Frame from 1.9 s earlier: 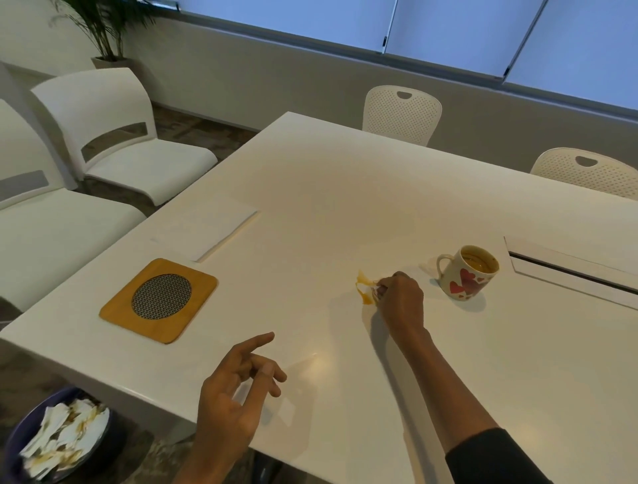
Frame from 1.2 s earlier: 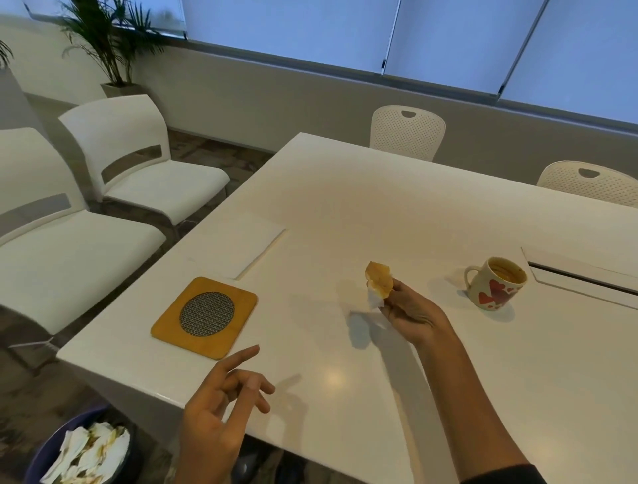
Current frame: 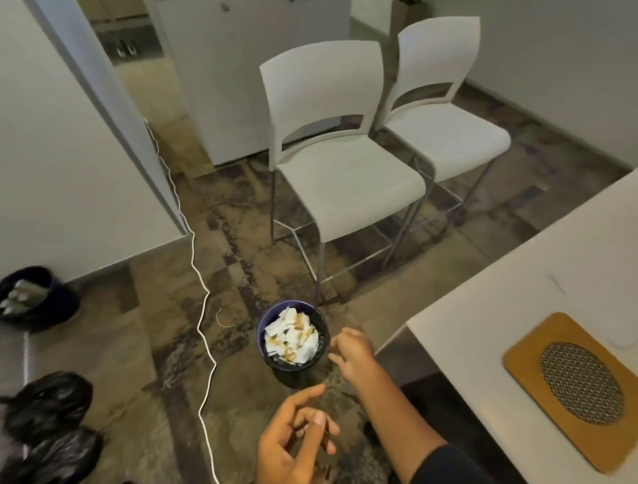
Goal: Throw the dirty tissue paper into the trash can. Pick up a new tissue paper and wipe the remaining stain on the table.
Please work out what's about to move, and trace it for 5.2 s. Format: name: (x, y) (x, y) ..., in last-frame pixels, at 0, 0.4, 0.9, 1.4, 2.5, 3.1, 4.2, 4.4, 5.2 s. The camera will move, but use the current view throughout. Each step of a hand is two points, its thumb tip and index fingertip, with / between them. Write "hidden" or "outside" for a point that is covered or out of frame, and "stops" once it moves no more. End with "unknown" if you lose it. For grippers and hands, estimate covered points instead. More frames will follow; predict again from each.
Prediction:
white tissue sheet: (605, 297) (605, 297) (605, 297) (605, 297) (622, 294) outside outside outside outside
left hand: (322, 415)/(323, 393) (329, 355)/(330, 335) (500, 310)/(476, 281) (599, 297)/(575, 273) (618, 261)/(606, 261) outside outside outside outside
right hand: (333, 348)/(338, 331) (334, 334)/(327, 324) (551, 317)/(548, 301) outside outside outside outside outside outside

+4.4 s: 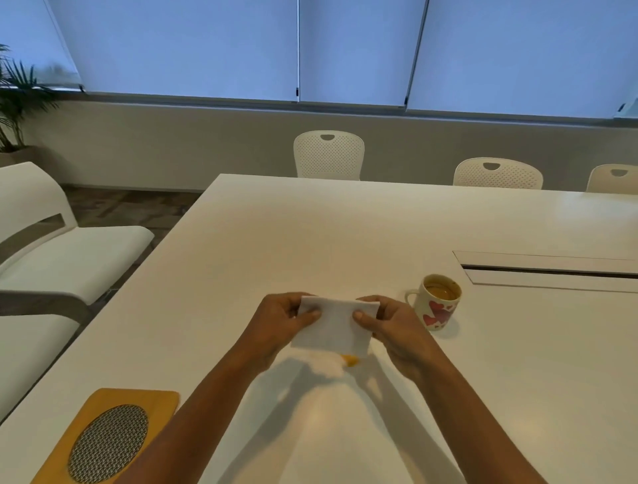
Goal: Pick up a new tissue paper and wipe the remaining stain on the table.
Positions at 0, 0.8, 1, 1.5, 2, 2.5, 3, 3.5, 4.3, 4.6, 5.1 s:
white tissue sheet: (335, 325) (342, 322) (343, 329) (347, 344) (352, 367) (360, 398) (362, 382) (358, 415) (369, 304) (369, 318) (358, 342)
left hand: (318, 312)/(323, 303) (319, 323)/(337, 311) (323, 330)/(342, 316) (330, 351)/(349, 333) (332, 377)/(353, 357) (340, 398)/(339, 413) (337, 377)/(342, 364) (325, 406)/(337, 400) (354, 306)/(357, 300) (358, 315)/(367, 308) (343, 337)/(360, 330)
right hand: (354, 315)/(352, 306) (368, 324)/(345, 312) (365, 328)/(343, 316) (369, 340)/(346, 331) (377, 357)/(356, 350) (380, 381)/(366, 390) (388, 355)/(372, 348) (399, 420)/(375, 409) (386, 309)/(382, 290) (387, 321)/(377, 301) (375, 364)/(365, 313)

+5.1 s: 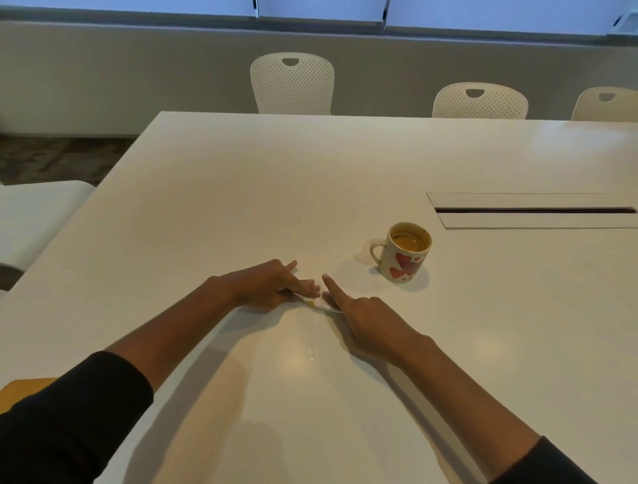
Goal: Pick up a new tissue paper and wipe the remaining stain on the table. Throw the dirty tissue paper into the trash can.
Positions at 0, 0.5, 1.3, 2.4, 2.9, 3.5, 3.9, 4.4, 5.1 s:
white tissue sheet: (319, 302) (297, 341) (271, 410) (358, 278) (307, 332) (184, 475) outside outside outside
left hand: (301, 299)/(321, 289) (278, 331)/(304, 322) (246, 422)/(269, 393) (330, 475)/(338, 423) outside/(288, 471) outside outside outside outside
right hand: (338, 324)/(325, 272) (319, 370)/(307, 307) (293, 412)/(287, 367) (366, 287)/(358, 270) (311, 333)/(304, 329) (183, 458)/(186, 423) outside outside outside

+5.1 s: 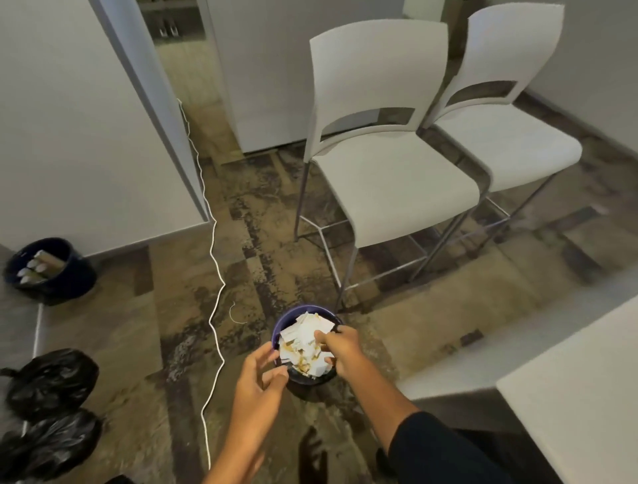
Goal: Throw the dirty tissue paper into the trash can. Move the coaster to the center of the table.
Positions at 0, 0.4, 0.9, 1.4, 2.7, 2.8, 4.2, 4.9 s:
left hand: (282, 372)/(273, 343) (298, 395)/(294, 368) (467, 370)/(454, 333) outside outside outside outside unknown
right hand: (317, 340)/(325, 334) (327, 390)/(329, 382) (454, 347)/(435, 324) outside outside outside unknown

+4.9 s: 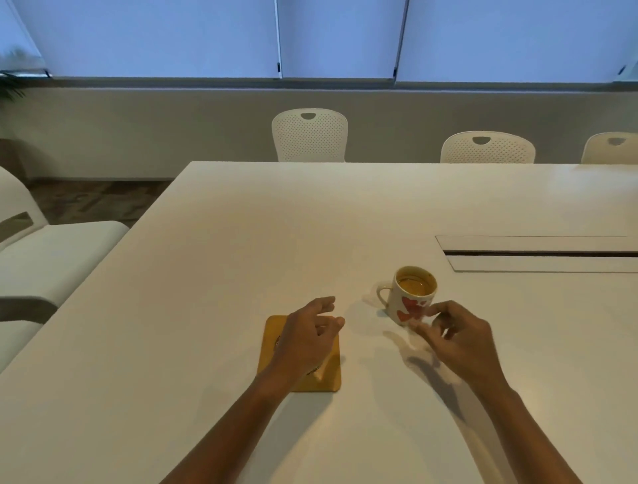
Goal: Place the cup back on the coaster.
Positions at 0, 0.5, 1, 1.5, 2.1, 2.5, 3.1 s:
white mug with red hearts: (411, 295) (411, 295) (411, 294) (396, 286) (325, 304) (302, 325) (299, 333)
left hand: (339, 318)/(332, 296) (383, 293)/(378, 273) (381, 291)/(384, 292) (363, 282)/(365, 284) (289, 303)/(295, 290) (269, 322)/(275, 316) (268, 327)/(273, 318)
right hand: (412, 327)/(425, 314) (411, 315)/(425, 274) (407, 312)/(418, 276) (392, 304)/(404, 265) (318, 324)/(335, 279) (294, 346)/(309, 300) (286, 359)/(304, 308)

